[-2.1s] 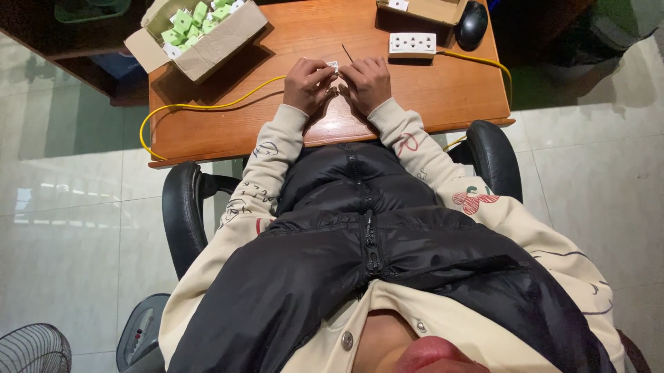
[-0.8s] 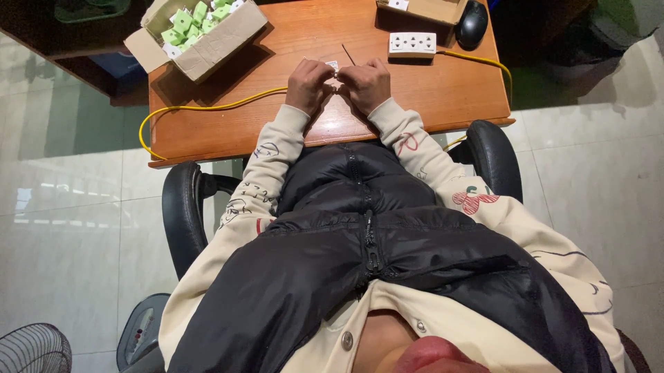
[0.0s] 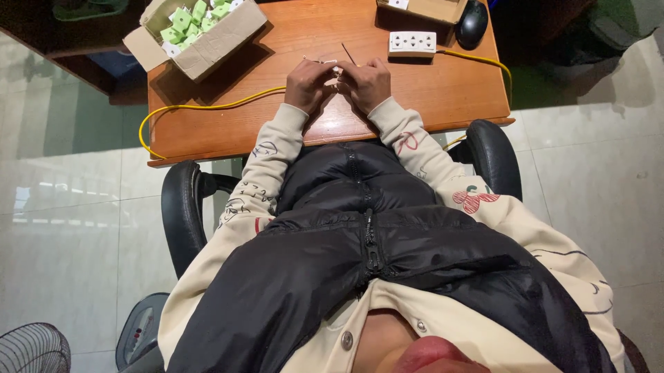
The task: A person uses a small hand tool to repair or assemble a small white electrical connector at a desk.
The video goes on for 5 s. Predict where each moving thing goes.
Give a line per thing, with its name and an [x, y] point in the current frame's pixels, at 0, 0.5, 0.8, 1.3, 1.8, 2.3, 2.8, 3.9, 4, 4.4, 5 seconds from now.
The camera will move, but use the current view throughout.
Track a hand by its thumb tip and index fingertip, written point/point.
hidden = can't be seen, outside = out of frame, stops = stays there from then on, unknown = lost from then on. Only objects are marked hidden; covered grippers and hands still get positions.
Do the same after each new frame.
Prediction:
yellow-handled screwdriver: [352, 60] [352, 60] [352, 60] [352, 60] [352, 60] [352, 60] [361, 51] [312, 46] [312, 48] [317, 57] [322, 74]
left hand: [342, 84]/[337, 62] [345, 83]/[337, 67] [340, 79]/[338, 67] [342, 83]/[339, 74] [346, 89]/[338, 77] [330, 76]/[331, 74] [313, 55]/[312, 53] [316, 55]/[313, 50] [315, 54]/[313, 51] [319, 59]/[317, 62] [328, 86]/[325, 86]
right hand: [330, 80]/[333, 62] [339, 74]/[337, 75] [343, 72]/[334, 72] [339, 74]/[346, 74] [338, 73]/[345, 76] [338, 73]/[341, 57] [365, 55]/[366, 49] [306, 38]/[321, 35] [312, 37]/[322, 39] [311, 36]/[323, 35] [313, 67]/[320, 55]

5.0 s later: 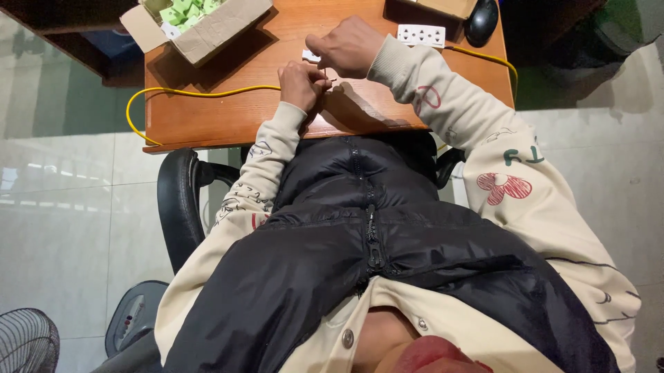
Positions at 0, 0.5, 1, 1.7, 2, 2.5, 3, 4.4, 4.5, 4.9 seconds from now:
yellow-handled screwdriver: [325, 68] [326, 68] hidden hidden hidden hidden hidden [351, 38] stops
left hand: [330, 81]/[327, 80] [329, 78]/[327, 79] [336, 78]/[322, 83] [329, 79]/[321, 83] [326, 76]/[321, 83] [328, 79]/[320, 84] [330, 74]/[317, 87] [326, 47]/[323, 26] [328, 50]/[325, 28] [327, 53]/[330, 46]
right hand: [316, 61]/[324, 48] [312, 61]/[332, 44] [304, 68]/[316, 49] [305, 69]/[323, 53] [309, 71]/[329, 52] [311, 73]/[327, 57] [309, 78]/[317, 56] [336, 33]/[338, 35] [336, 29]/[338, 32] [335, 33]/[337, 27]

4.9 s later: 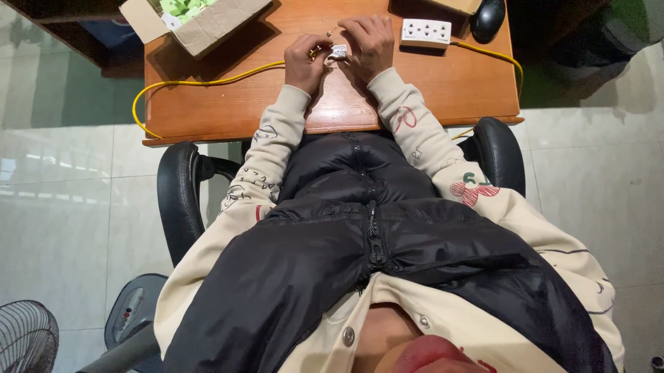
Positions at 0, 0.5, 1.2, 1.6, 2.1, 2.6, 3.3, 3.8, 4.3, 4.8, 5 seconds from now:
white plug half with molded interior: [338, 51] [331, 52] hidden hidden [343, 53] hidden hidden [354, 48] [348, 48] hidden hidden
left hand: [329, 49]/[333, 42] [329, 44]/[329, 38] [311, 35]/[310, 37] [313, 35]/[310, 29] [312, 37]/[306, 21] [314, 37]/[310, 24] [311, 38]/[310, 24] [334, 46]/[327, 32] [335, 46]/[331, 34] stops
right hand: [338, 28]/[340, 23] [328, 46]/[329, 39] [317, 49]/[319, 46] [322, 48]/[329, 49] [351, 35]/[347, 22] [323, 51]/[325, 49] [334, 47]/[332, 42] [340, 37]/[338, 32] [351, 40]/[347, 38] [333, 43]/[336, 25] [334, 44]/[335, 27]

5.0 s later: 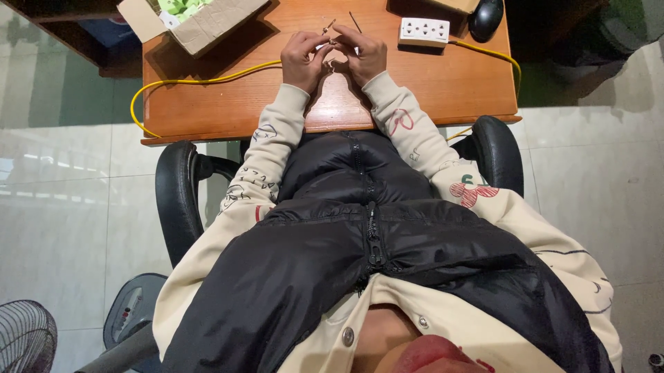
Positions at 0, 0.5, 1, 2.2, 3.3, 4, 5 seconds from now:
yellow-handled screwdriver: [359, 29] [359, 29] [359, 29] [359, 29] [366, 39] [351, 41] hidden
left hand: [332, 44]/[330, 36] [333, 45]/[330, 37] [335, 47]/[331, 35] [338, 50]/[333, 42] [328, 47]/[327, 41] [329, 50]/[327, 44] [329, 54]/[321, 58]
right hand: [333, 42]/[333, 26] [324, 53]/[332, 30] [344, 49]/[338, 44] [344, 47]/[329, 41] [370, 52]/[370, 38] [353, 33]/[355, 38] [328, 49]/[326, 53]

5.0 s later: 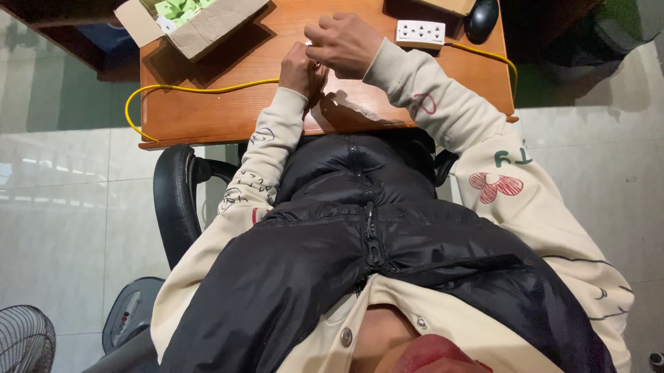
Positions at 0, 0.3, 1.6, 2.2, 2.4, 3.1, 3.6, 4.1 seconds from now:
left hand: [326, 54]/[318, 59] [319, 53]/[319, 57] [320, 54]/[316, 56] [321, 56]/[316, 64] [320, 56]/[317, 63] [312, 67]/[309, 63] [308, 59]/[311, 57] [313, 70]/[311, 65]
right hand: [324, 49]/[323, 53] [319, 43]/[325, 49] [314, 37]/[323, 45] [309, 40]/[322, 42] [316, 40]/[318, 43] [308, 53]/[308, 39] [305, 43]/[318, 46] [308, 44]/[308, 44]

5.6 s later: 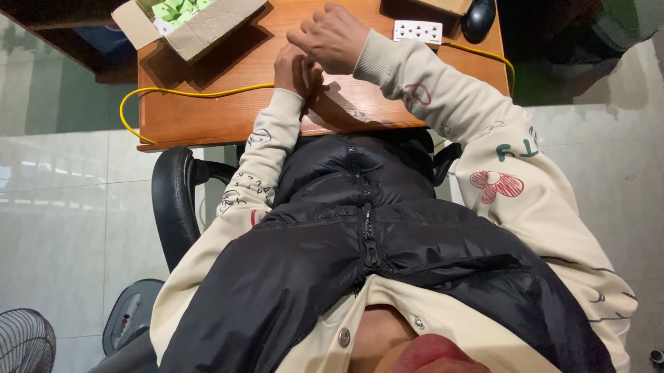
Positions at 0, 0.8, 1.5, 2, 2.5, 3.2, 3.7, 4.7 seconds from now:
white plug half with molded interior: hidden hidden hidden hidden hidden hidden [346, 50] [329, 51]
left hand: [313, 62]/[309, 61] [317, 58]/[309, 63] [313, 64]/[309, 63] [313, 56]/[307, 58] [313, 56]/[310, 52] [318, 57]/[312, 51] [320, 52]/[316, 35] [328, 57]/[329, 37]
right hand: [311, 55]/[303, 40] [295, 57]/[318, 44] [308, 53]/[310, 47] [311, 45]/[315, 46] [311, 44]/[310, 46] [310, 39]/[315, 48] unknown

